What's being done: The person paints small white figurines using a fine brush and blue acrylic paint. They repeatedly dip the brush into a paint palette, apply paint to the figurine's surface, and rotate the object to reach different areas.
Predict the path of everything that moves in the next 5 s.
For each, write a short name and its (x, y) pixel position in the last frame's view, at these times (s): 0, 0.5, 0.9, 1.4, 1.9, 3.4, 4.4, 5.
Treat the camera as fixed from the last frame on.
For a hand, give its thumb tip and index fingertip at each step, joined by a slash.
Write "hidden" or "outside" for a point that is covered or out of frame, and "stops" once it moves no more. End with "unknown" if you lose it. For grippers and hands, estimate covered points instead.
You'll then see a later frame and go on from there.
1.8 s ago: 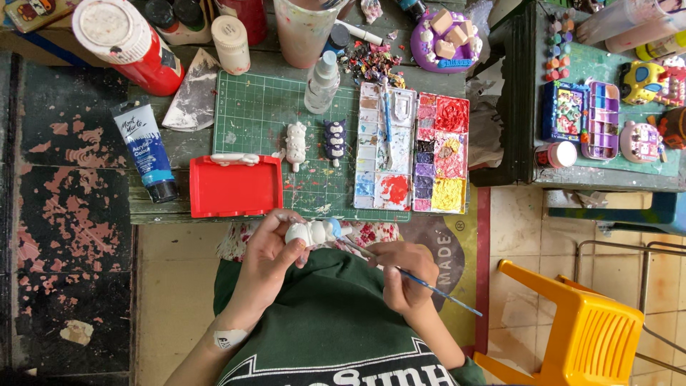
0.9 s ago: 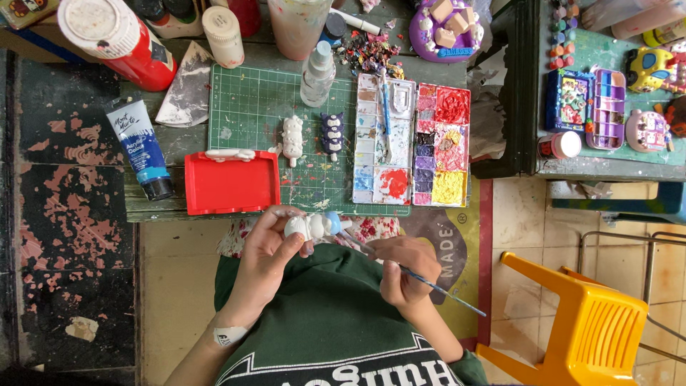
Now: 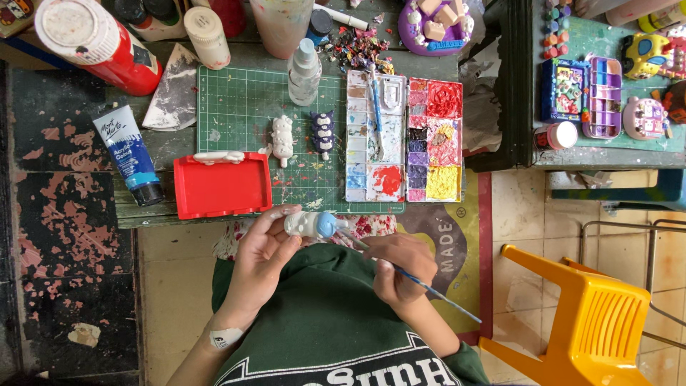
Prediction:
white figurine with light blue end: (311, 224) (309, 222) (307, 221) (307, 224) (305, 223) (322, 235) (310, 227) (306, 197)
long thin blue paintbrush: (409, 277) (410, 277) (411, 276) (407, 269) (407, 269) (422, 268) (429, 247) (428, 227)
left hand: (296, 238)/(298, 207) (296, 237)/(296, 207) (293, 235)/(294, 205) (287, 232)/(296, 209) (287, 233)/(296, 210) (316, 246)/(305, 247) (307, 244)/(286, 227) (294, 215)/(292, 186)
right hand: (386, 253)/(382, 253) (385, 256)/(381, 253) (387, 256)/(383, 253) (387, 255)/(380, 251) (390, 255)/(382, 253) (403, 254)/(395, 248) (417, 235)/(410, 231) (403, 219)/(402, 213)

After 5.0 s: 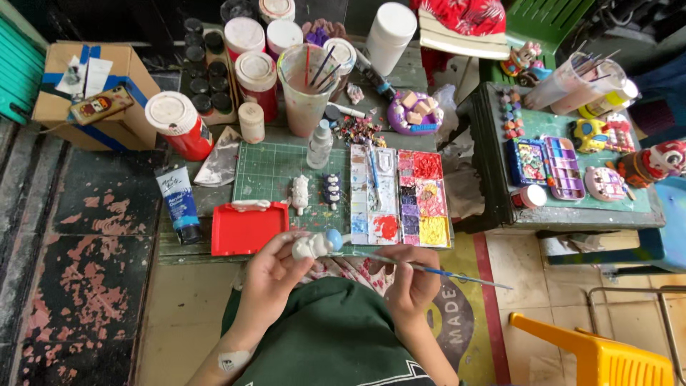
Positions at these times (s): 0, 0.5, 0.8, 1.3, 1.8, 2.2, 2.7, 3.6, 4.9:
white figurine with light blue end: (317, 246) (328, 275) (331, 277) (331, 279) (330, 278) (286, 249) (268, 241) (343, 281) (343, 284)
long thin blue paintbrush: (427, 269) (443, 283) (431, 294) (434, 296) (434, 293) (415, 230) (398, 236) (461, 313) (454, 305)
left hand: (306, 261)/(305, 236) (317, 284)/(312, 280) (320, 282)/(314, 285) (323, 286)/(315, 282) (322, 286)/(315, 280) (269, 249)/(280, 255) (248, 243)/(262, 251) (339, 290)/(331, 270) (345, 299)/(328, 274)
right hand: (404, 262)/(403, 258) (412, 282)/(406, 278) (400, 290)/(393, 287) (394, 287)/(386, 290) (397, 283)/(394, 278) (389, 232)/(393, 231) (374, 233)/(383, 233) (434, 309)/(433, 295) (412, 293)/(413, 286)

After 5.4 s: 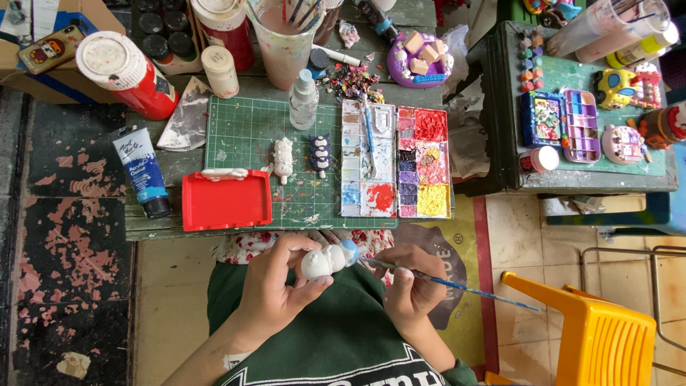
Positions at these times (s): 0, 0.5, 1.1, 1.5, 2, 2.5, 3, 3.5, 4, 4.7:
long thin blue paintbrush: (448, 283) (450, 267) (452, 286) (447, 286) (449, 288) (453, 295) (446, 296) (450, 306) (447, 299) (447, 287)
right hand: (404, 267)/(406, 258) (416, 253)/(416, 247) (409, 268)/(411, 263) (402, 268)/(401, 262) (403, 267)/(401, 265) (410, 273)/(406, 266) (399, 272)/(395, 275) (405, 278)/(402, 272) (396, 268)/(392, 272) (414, 267)/(421, 262)

